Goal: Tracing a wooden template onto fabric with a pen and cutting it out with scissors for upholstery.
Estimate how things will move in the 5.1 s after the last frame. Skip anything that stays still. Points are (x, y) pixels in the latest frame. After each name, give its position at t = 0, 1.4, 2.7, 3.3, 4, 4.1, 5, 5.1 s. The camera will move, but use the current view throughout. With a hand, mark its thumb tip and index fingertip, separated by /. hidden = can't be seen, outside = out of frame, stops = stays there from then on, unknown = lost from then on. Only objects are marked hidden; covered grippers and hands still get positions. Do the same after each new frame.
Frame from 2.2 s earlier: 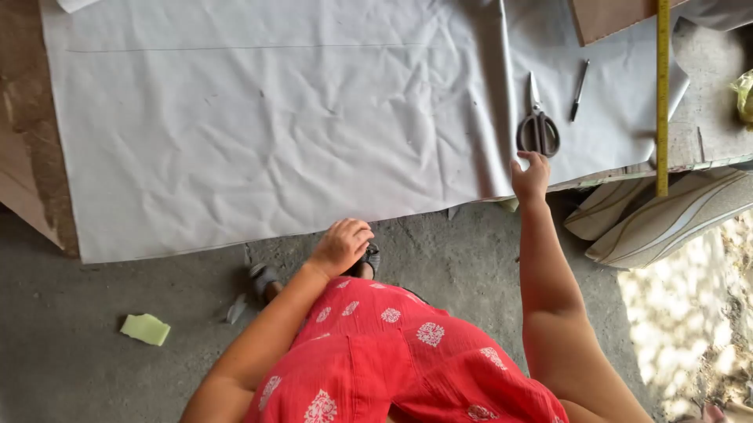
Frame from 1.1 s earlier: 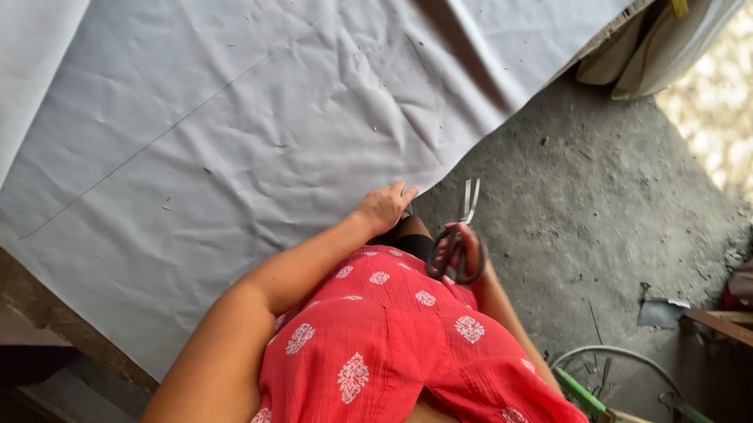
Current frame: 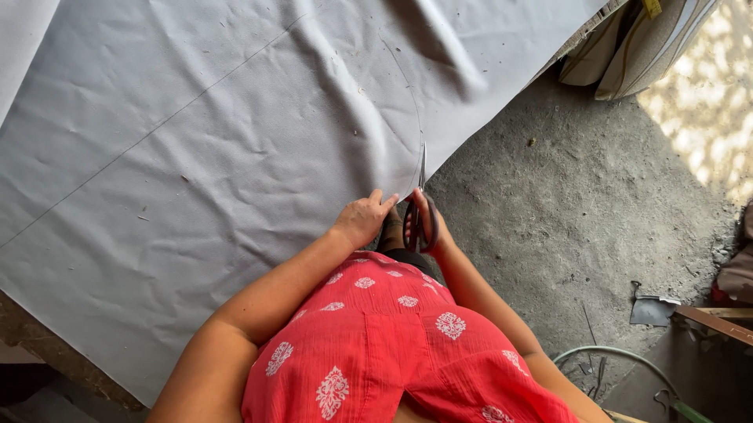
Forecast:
dark-handled scissors: (421, 206) (439, 139) (435, 105) (429, 89) (405, 53) (400, 41) (396, 18) (406, 2)
large grey fabric sheet: (259, 129) (286, 108) (298, 91) (290, 92) (276, 70) (271, 61) (279, 1) (276, 0)
left hand: (378, 209)/(397, 197) (378, 216)/(403, 200) (426, 143)/(416, 136) (422, 148)/(415, 140) (419, 151)/(414, 149) (418, 155)/(415, 152) (426, 146)/(412, 150) (413, 103)/(393, 112)
right hand: (416, 190)/(404, 203) (422, 120)/(428, 143) (415, 97)/(425, 113) (407, 76)/(418, 96) (380, 40)/(400, 66) (375, 29)/(395, 56) (375, 23)/(394, 37) (391, 15)/(414, 21)

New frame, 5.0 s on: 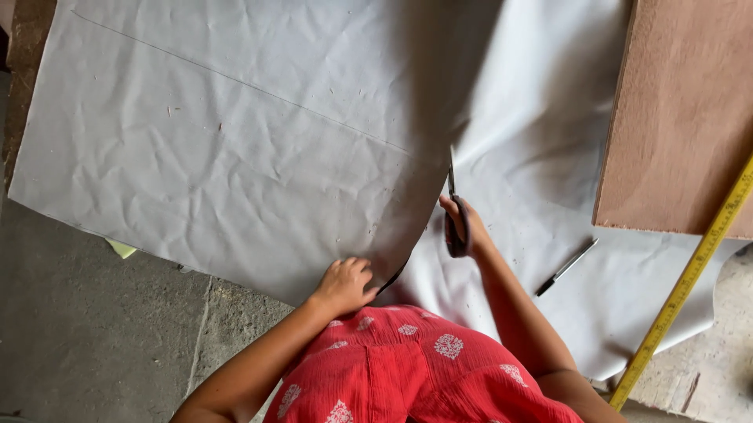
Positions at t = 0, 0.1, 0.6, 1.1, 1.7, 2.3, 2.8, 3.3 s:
dark-handled scissors: (454, 209) (470, 211) (488, 179) (471, 172) (431, 159) (374, 139) (315, 123) (280, 122)
large grey fabric sheet: (400, 118) (398, 115) (409, 120) (408, 115) (414, 101) (423, 63) (408, 36) (400, 39)
left hand: (376, 290)/(367, 279) (402, 260)/(387, 246) (435, 187)/(437, 190) (441, 196)/(441, 198) (449, 208)/(446, 209) (451, 228)/(451, 228) (435, 246)/(435, 251) (419, 275)/(424, 276)
right hand: (438, 196)/(442, 215) (452, 204)/(462, 224) (467, 188)/(479, 190) (452, 181)/(471, 186) (410, 169)/(428, 169) (349, 151)/(372, 149) (293, 131)/(319, 131) (260, 130)/(285, 131)

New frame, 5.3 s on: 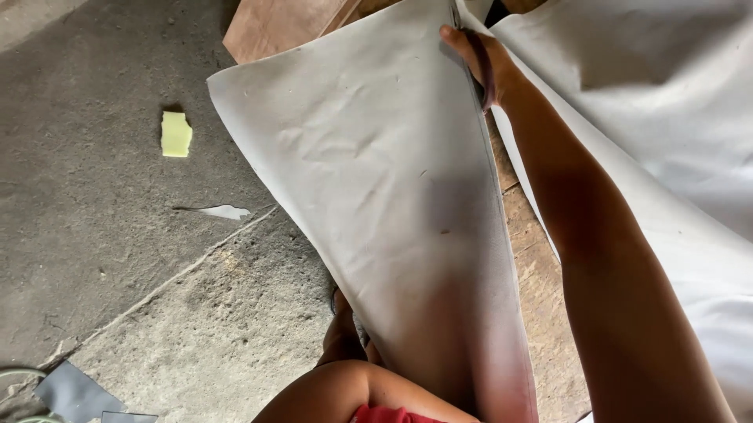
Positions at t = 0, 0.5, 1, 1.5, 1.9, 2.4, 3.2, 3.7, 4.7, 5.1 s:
dark-handled scissors: (473, 49) outside outside outside outside outside outside outside outside outside
curved grey fabric panel: hidden (402, 211) (552, 249) (518, 232) (501, 226) (495, 306) (474, 335) (474, 337) (464, 328) (468, 326)
right hand: (445, 26)/(447, 43) outside outside outside outside outside outside outside outside outside

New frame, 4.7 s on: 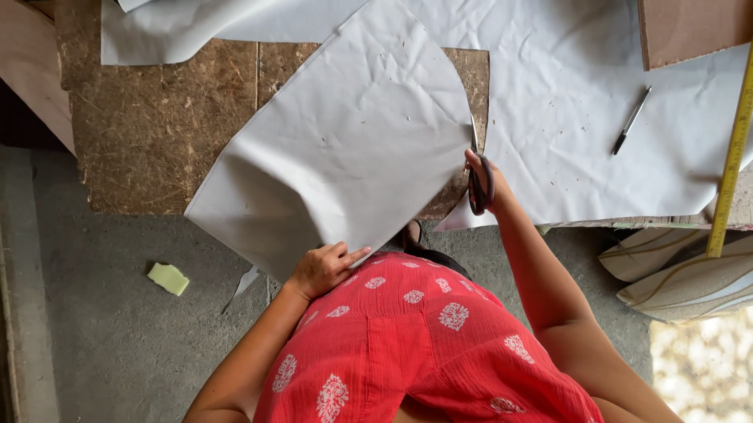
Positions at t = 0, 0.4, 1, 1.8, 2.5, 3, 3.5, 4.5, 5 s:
dark-handled scissors: (478, 170) (481, 159) (463, 130) (629, 104) (484, 259) (483, 244) (478, 249) (479, 247) (483, 239)
curved grey fabric panel: (341, 147) (344, 142) (341, 147) (421, 82) (420, 90) (415, 90) (424, 100) (430, 110) (433, 115)
left hand: (356, 266)/(371, 249) (361, 270)/(375, 252) (374, 262)/(384, 245) (459, 224)/(482, 190) (466, 217)/(476, 192) (468, 211)/(470, 207) (469, 232)/(469, 228) (464, 263)/(460, 259) (458, 275)/(457, 270)
right hand: (468, 150)/(466, 169) (472, 136)/(470, 158) (441, 135)/(454, 123) (615, 87)/(620, 102) (474, 251)/(471, 255) (473, 226)/(472, 237) (473, 229)/(467, 242) (477, 229)/(471, 238) (476, 218)/(474, 229)

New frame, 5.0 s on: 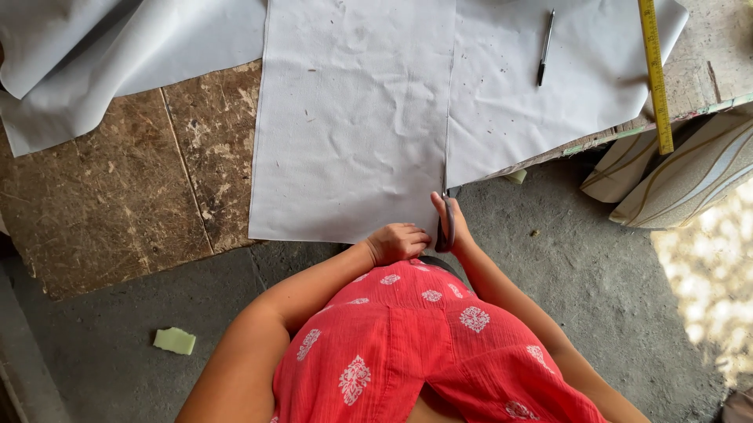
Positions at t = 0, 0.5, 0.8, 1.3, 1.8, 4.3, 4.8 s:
dark-handled scissors: (446, 209) (446, 195) (446, 196) (451, 196) (460, 202) (517, 110) (517, 110)
curved grey fabric panel: (353, 106) (353, 111) (355, 113) (359, 121) (357, 128) hidden hidden
left hand: (428, 252)/(427, 247) (416, 239)/(413, 236) (411, 248)/(411, 246) (403, 252)/(404, 252) (339, 257)/(342, 253) (393, 75)/(389, 70) (431, 107)/(423, 89)
right hand: (432, 192)/(436, 202) (437, 173)/(437, 189) (430, 176)/(429, 191) (439, 169)/(437, 182) (457, 180)/(455, 192) unknown

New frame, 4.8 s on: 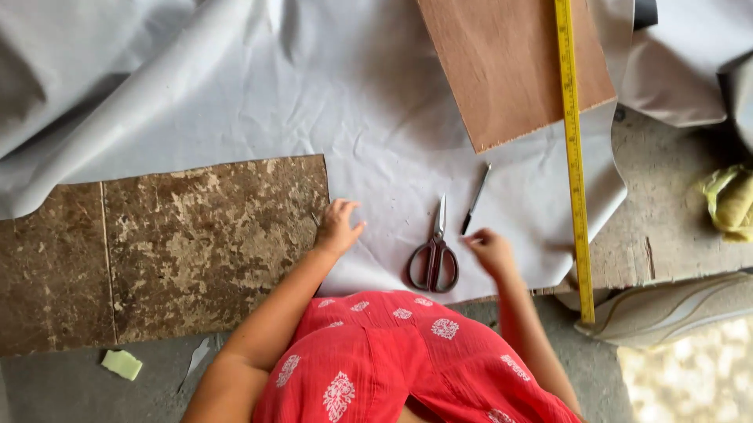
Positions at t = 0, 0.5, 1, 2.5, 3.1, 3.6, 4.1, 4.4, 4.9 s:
dark-handled scissors: (435, 251) (442, 247) (631, 237) (535, 232) (583, 221) (631, 183) (516, 181) (502, 195) (478, 204)
large grey fabric sheet: (341, 94) (341, 94) (341, 94) (345, 157) (381, 133) stops
wooden template board: (518, 65) (518, 65) (518, 65) (518, 65) outside outside outside outside outside
long yellow ruler: (574, 141) (574, 141) (574, 141) (574, 141) (574, 141) (642, 79) (521, 163) stops
left hand: (363, 223)/(358, 205) (355, 303)/(373, 270) (343, 291)/(381, 278) (380, 189)/(383, 184) outside/(409, 6) outside outside outside (218, 218)/(215, 222)
right hand: (460, 238)/(470, 237) (444, 273)/(459, 249) (620, 238)/(637, 233) (530, 243)/(550, 230) (575, 232)/(599, 218) (619, 197)/(647, 185) (513, 192)/(529, 168) (496, 200)/(514, 186) (457, 179)/(427, 175)

